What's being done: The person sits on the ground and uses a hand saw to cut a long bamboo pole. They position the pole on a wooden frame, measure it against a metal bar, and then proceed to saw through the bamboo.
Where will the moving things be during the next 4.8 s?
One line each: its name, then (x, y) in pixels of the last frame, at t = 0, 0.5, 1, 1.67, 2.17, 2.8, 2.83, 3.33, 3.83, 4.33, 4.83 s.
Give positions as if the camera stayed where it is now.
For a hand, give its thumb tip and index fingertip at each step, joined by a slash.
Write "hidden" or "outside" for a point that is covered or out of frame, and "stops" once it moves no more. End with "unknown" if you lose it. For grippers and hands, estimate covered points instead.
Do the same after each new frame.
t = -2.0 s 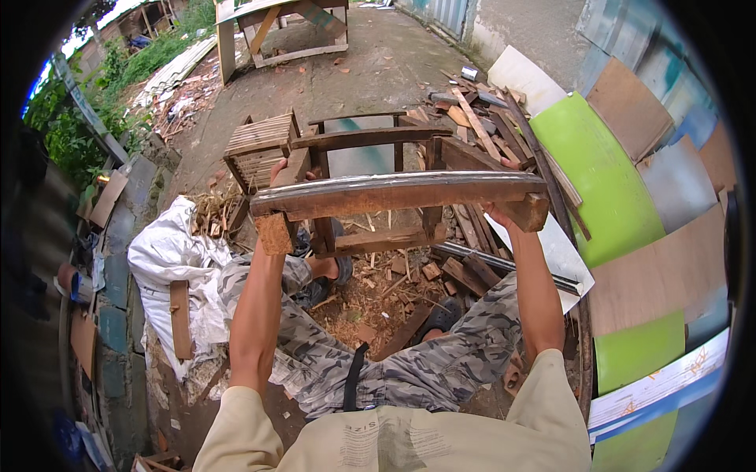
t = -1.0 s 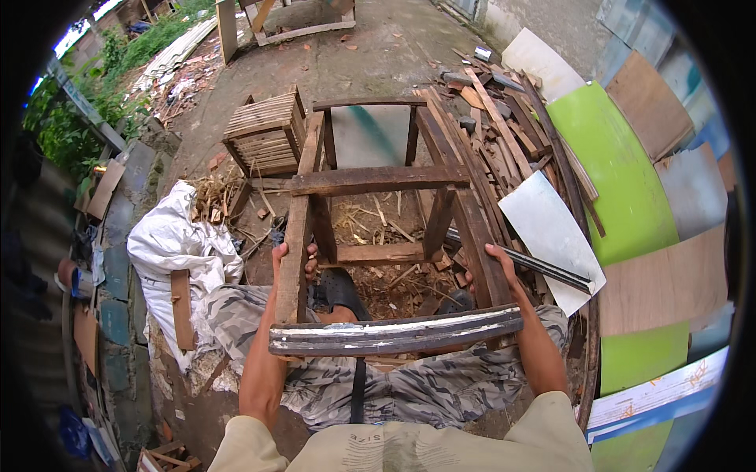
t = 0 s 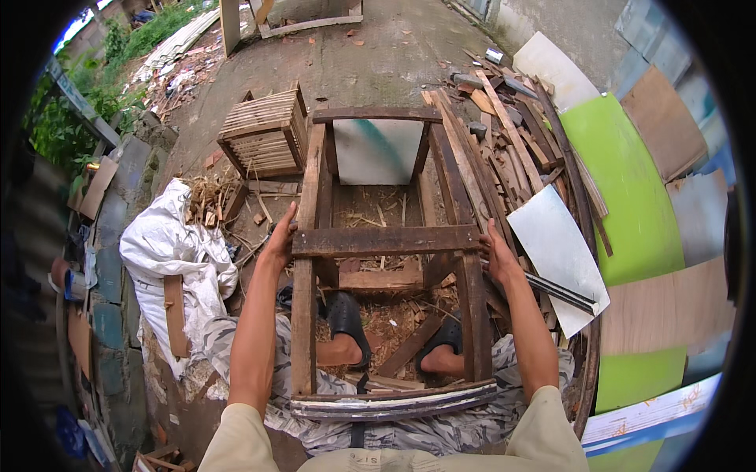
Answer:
wooden chair frame: (385, 250) (388, 250) (391, 200) (393, 186) (399, 178) (396, 183) (399, 185) (398, 166) stops
wooden bar with metal rail: (537, 284) (537, 284) (537, 284) (537, 284) (537, 284) (537, 284) (537, 284) (537, 284) (537, 284) (537, 284) (551, 292)
short dark wooden block: (509, 295) (509, 295) (509, 295) (509, 295) (509, 295) (509, 295) (509, 295) (509, 295) (509, 295) (516, 303) (514, 313)
left hand: (294, 206)/(304, 224) (319, 211)/(317, 216) (331, 150)/(333, 161) (340, 253)/(335, 264) (356, 249)/(356, 262) (445, 280)/(432, 246) (450, 284)/(439, 250) (454, 281)/(444, 248) (449, 269)/(430, 237) (518, 316)/(523, 292) (548, 300)/(546, 282)
right hand: (490, 220)/(475, 236) (465, 204)/(474, 214) (452, 142)/(447, 153) (474, 259)/(473, 269) (491, 235)/(484, 250) (494, 285)/(501, 287) (494, 291)/(501, 293) (473, 323)/(481, 322) (493, 325)/(491, 335) (526, 336)/(527, 339) (567, 354)/(576, 357)

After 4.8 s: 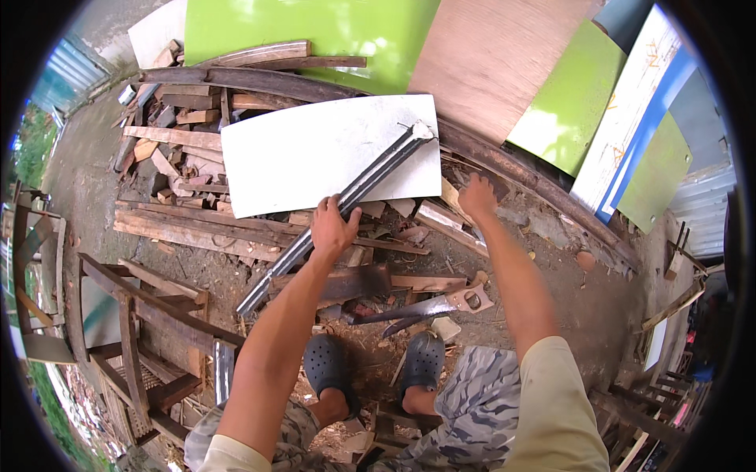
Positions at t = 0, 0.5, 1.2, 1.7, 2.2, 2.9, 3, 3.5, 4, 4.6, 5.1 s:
long bamboo pole: (461, 142) (447, 136) (444, 89) (470, 39) (331, 232) (196, 337) (192, 345) (187, 366) (208, 361) (226, 372) (241, 400)
white rectangular board: (331, 153) (329, 155) (332, 163) (321, 193) stops
wooden bar with metal rail: (343, 206) (320, 338) stops
left hand: (356, 209)/(334, 195) (372, 115)/(348, 91) (332, 163)/(311, 132) (365, 143)/(343, 146) (331, 182)/(345, 187) (235, 258)/(233, 288) (236, 262)/(232, 294) (226, 299)/(213, 312) (254, 319)/(275, 320) (252, 319)/(280, 309) (244, 325)/(273, 320)
right hand: (461, 192)/(473, 177) (474, 167)/(480, 159) (500, 128)/(506, 120) (530, 68)/(548, 65) (455, 212)/(484, 226) (377, 332)/(385, 261) (382, 347)/(371, 271) (327, 353)/(312, 303) (273, 329)/(268, 302) (324, 369)/(308, 296) (482, 376)/(484, 320)

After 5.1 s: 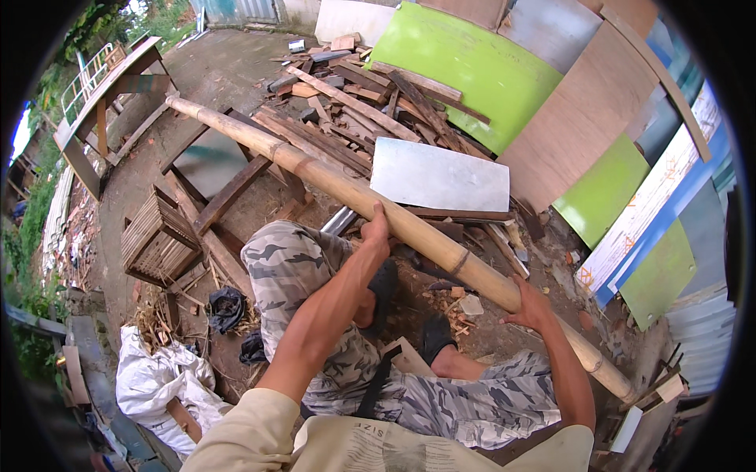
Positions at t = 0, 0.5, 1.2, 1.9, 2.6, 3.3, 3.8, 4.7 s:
long bamboo pole: (378, 210) (381, 197) (397, 218) (410, 219) (385, 210) (285, 150) (284, 152) (315, 165)
left hand: (377, 200)/(383, 219) (407, 207)/(409, 225) (390, 208)/(391, 222) (417, 216)/(405, 224) (417, 215)/(401, 219) (387, 200)/(336, 202) (382, 206)/(330, 209) (377, 199)/(321, 201)
right hand: (503, 322)/(516, 274) (501, 289)/(514, 257) (447, 265)/(464, 226) (462, 270)/(483, 244) (499, 306)/(518, 275) (389, 243)/(418, 223) (408, 277)/(426, 229) (423, 274)/(446, 250)

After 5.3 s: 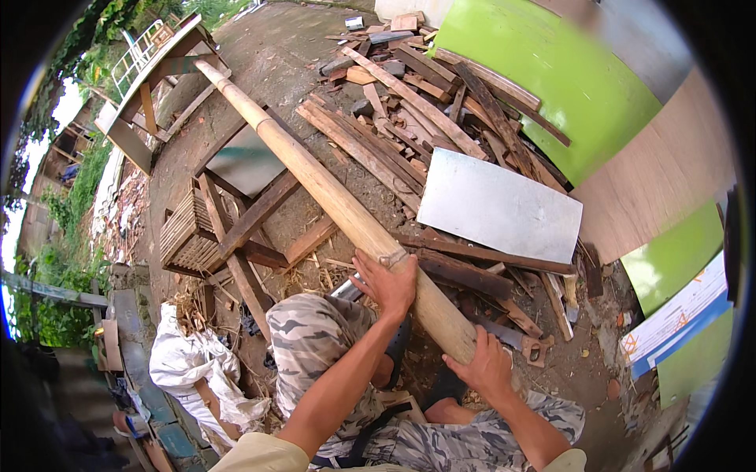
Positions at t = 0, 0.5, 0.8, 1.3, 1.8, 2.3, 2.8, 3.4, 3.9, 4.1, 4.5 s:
left hand: (415, 259)/(357, 253) (421, 259)/(364, 252) (423, 252)/(367, 245) (422, 247)/(368, 237) (423, 248)/(367, 237) (423, 247)/(365, 235) (421, 250)/(361, 235) (373, 229)/(362, 253) (377, 254)/(369, 279) (387, 247)/(372, 264) (405, 238)/(354, 239)
right hand: (449, 361)/(482, 328) (453, 363)/(486, 330) (450, 358)/(485, 327) (458, 370)/(492, 322) (467, 393)/(498, 342) (481, 409)/(511, 358) (488, 411)/(516, 373) (476, 400)/(507, 363) (454, 427)/(486, 393) (465, 423)/(497, 389) (461, 407)/(493, 369)

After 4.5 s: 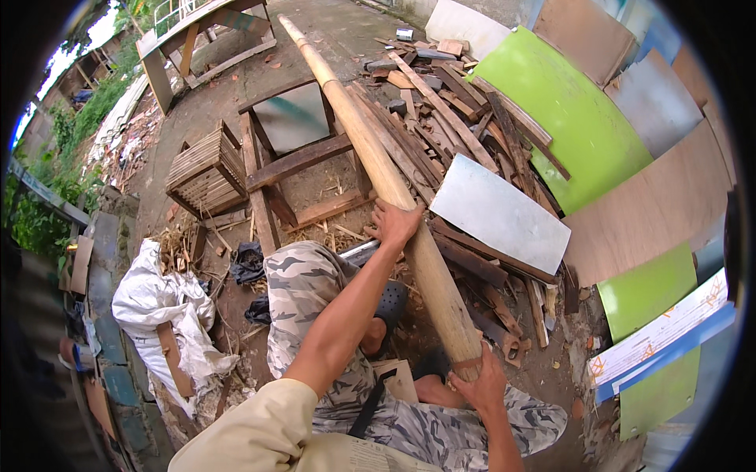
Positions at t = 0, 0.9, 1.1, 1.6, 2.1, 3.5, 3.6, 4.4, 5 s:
long bamboo pole: (369, 147) (362, 125) (355, 116) (352, 109) (349, 105) (353, 117) (353, 118) stops
left hand: (426, 209)/(377, 203) (401, 178)/(354, 167) (391, 167)/(349, 158) (392, 168)/(344, 154) (404, 179)/(357, 170) (383, 172)/(339, 164) (382, 172)/(339, 166) (385, 169)/(351, 174) (388, 170)/(357, 177)
right hand: (453, 376)/(487, 341) (420, 303)/(451, 270) (404, 273)/(437, 245) (393, 244)/(424, 219) (398, 238)/(426, 214) (391, 256)/(427, 252) (392, 257)/(426, 252) (409, 253)/(426, 250) (415, 252)/(423, 251)

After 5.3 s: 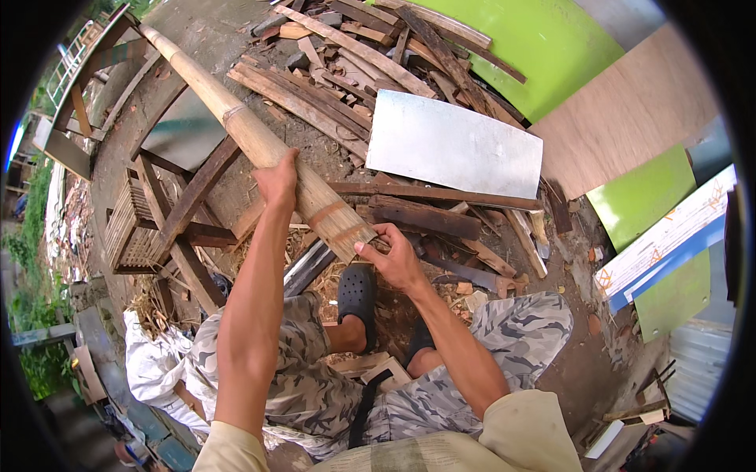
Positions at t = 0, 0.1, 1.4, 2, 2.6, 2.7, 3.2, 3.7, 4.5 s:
right hand: (357, 246)/(370, 231) (359, 244)/(371, 226) (344, 244)/(359, 227) (376, 225)/(378, 214) (402, 194)/(369, 197) (404, 197)/(371, 198) (382, 191)/(365, 193) (360, 219)/(361, 212) (492, 297)/(507, 286)

